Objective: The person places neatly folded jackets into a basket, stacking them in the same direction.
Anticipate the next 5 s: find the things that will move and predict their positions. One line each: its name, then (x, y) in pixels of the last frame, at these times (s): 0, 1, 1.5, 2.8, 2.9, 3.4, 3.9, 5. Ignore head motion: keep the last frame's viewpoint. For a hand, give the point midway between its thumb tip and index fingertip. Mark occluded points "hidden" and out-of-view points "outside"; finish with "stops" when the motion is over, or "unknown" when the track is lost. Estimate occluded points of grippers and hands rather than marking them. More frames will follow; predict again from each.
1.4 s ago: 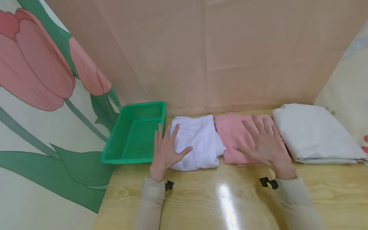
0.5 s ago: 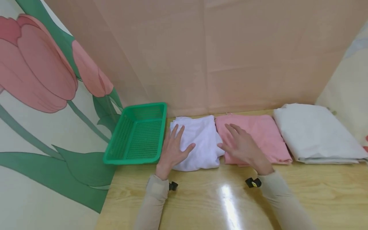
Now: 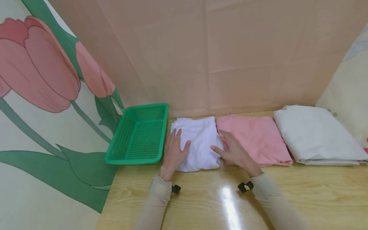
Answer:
folded pale lavender jacket: (197, 144) (196, 145) (196, 147) (197, 148) (197, 147) (195, 141) (187, 135) (162, 122)
left hand: (192, 135) (187, 141) (188, 142) (189, 141) (189, 140) (186, 134) (178, 126) (151, 113)
right hand: (222, 138) (218, 140) (214, 140) (216, 139) (216, 138) (216, 132) (210, 126) (186, 112)

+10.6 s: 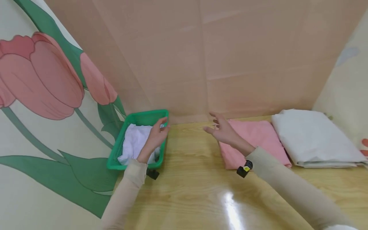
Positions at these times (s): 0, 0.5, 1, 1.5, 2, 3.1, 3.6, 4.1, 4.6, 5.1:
folded pink jacket: (252, 144) (252, 144) (252, 144) (252, 144) (252, 144) (248, 147) (249, 147) (248, 147) (245, 147) (234, 141)
left hand: (176, 121) (187, 123) (193, 125) (201, 131) (214, 136) (233, 144) (239, 143) (236, 144) (231, 142) (220, 136)
right hand: (213, 120) (232, 121) (252, 123) (263, 128) (269, 134) (276, 143) (272, 141) (270, 141) (268, 139) (257, 133)

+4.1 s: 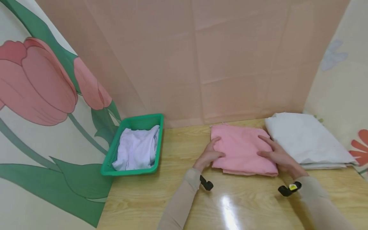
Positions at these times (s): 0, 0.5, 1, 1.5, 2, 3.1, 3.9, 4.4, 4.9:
folded pink jacket: (242, 149) (239, 150) (229, 144) (215, 139) (201, 135) (164, 134) (142, 135) (135, 140) (131, 142)
left hand: (231, 147) (226, 145) (215, 139) (202, 133) (188, 130) (150, 127) (129, 128) (122, 131) (119, 134)
right hand: (264, 143) (261, 141) (251, 136) (238, 130) (225, 125) (189, 124) (168, 126) (160, 130) (157, 133)

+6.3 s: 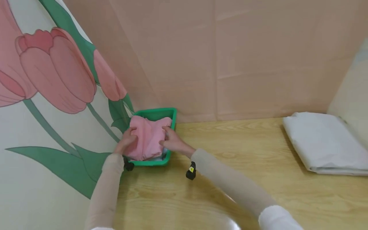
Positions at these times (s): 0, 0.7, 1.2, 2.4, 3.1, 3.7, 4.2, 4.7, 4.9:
left hand: (142, 132) (142, 128) (154, 124) (189, 119) (205, 118) (222, 118) (238, 120) (255, 120) (261, 122)
right hand: (168, 134) (175, 131) (194, 128) (248, 122) (273, 118) (295, 117) (314, 121) (328, 124) (333, 124)

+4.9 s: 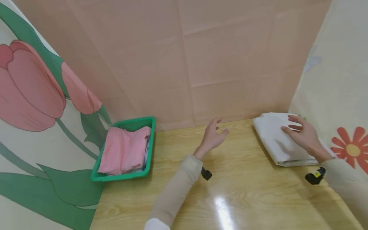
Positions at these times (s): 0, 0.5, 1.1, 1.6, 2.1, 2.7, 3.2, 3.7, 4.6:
folded off-white jacket: (290, 139) (290, 139) (290, 139) (287, 140) (283, 142) (278, 145) (278, 147) (277, 149) (275, 148)
left hand: (233, 124) (249, 128) (267, 137) (272, 140) (271, 143) (269, 145) (267, 148) stops
right hand: (292, 121) (298, 122) (312, 128) (307, 134) (303, 137) (299, 139) (302, 138) (300, 140) (298, 141)

